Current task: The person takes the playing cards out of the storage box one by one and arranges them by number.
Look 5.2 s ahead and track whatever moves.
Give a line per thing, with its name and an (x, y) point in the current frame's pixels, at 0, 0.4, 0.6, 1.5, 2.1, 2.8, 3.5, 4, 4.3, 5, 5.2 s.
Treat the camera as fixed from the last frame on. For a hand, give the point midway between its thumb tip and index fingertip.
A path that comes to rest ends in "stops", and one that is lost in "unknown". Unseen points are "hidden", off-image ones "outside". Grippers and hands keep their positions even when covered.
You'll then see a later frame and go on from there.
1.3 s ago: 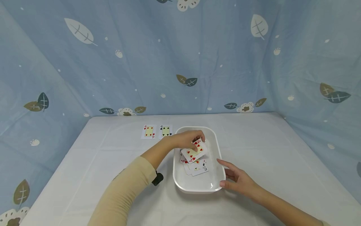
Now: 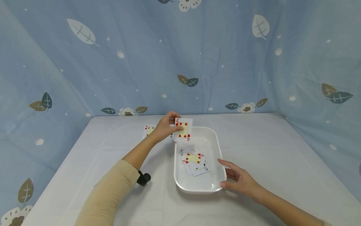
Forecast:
four of hearts playing card: (183, 130) (169, 127) (160, 125) (135, 124) (130, 129) (132, 129) (134, 130) stops
left hand: (180, 124) (165, 121) (156, 119) (131, 116) (127, 120) (125, 125) (127, 128) (128, 129) (128, 130) (140, 126) (145, 127)

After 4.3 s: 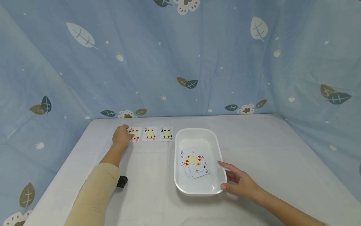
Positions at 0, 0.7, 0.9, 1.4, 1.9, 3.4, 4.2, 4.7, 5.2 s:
four of hearts playing card: (193, 161) (193, 161) (193, 161) (193, 161) (193, 161) (194, 162) (192, 160) (191, 158) (192, 151)
left hand: (127, 132) (139, 128) (144, 129) (164, 132) (184, 138) (199, 164) (196, 162) (195, 154) (193, 144)

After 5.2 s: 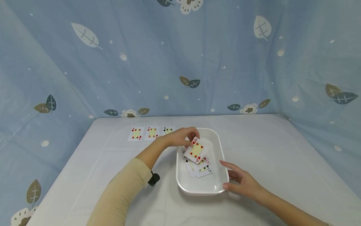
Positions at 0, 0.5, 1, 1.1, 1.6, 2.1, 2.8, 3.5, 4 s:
four of hearts playing card: (195, 151) (193, 145) (184, 135) (182, 134) (163, 133) (142, 134) (125, 129) (115, 131) (118, 129)
left hand: (195, 144) (191, 138) (179, 128) (176, 127) (157, 126) (135, 128) (117, 125) (107, 126) (112, 125)

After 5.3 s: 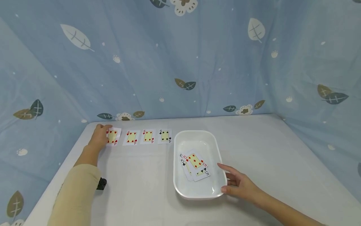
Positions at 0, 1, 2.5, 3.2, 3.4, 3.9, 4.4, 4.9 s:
left hand: (106, 133) (110, 135) (155, 137) (185, 145) (192, 148) (200, 162) (198, 167) (197, 169)

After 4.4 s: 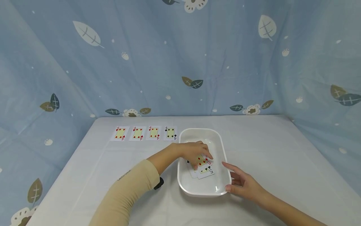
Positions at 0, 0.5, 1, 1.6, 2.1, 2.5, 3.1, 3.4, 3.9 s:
five of diamonds playing card: (200, 160) (199, 161) (197, 160) (198, 154) (198, 147) (198, 140) (186, 131) (178, 129) (168, 129)
left hand: (204, 166) (203, 168) (204, 160) (207, 148) (205, 143) (199, 136) (183, 125) (174, 122) (163, 123)

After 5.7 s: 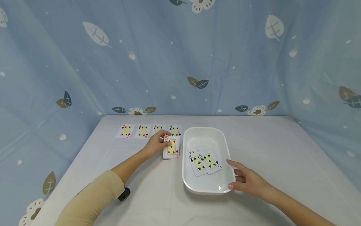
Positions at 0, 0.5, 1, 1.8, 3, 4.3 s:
left hand: (169, 140) (170, 144) (171, 147) (171, 146) (187, 134) (214, 161)

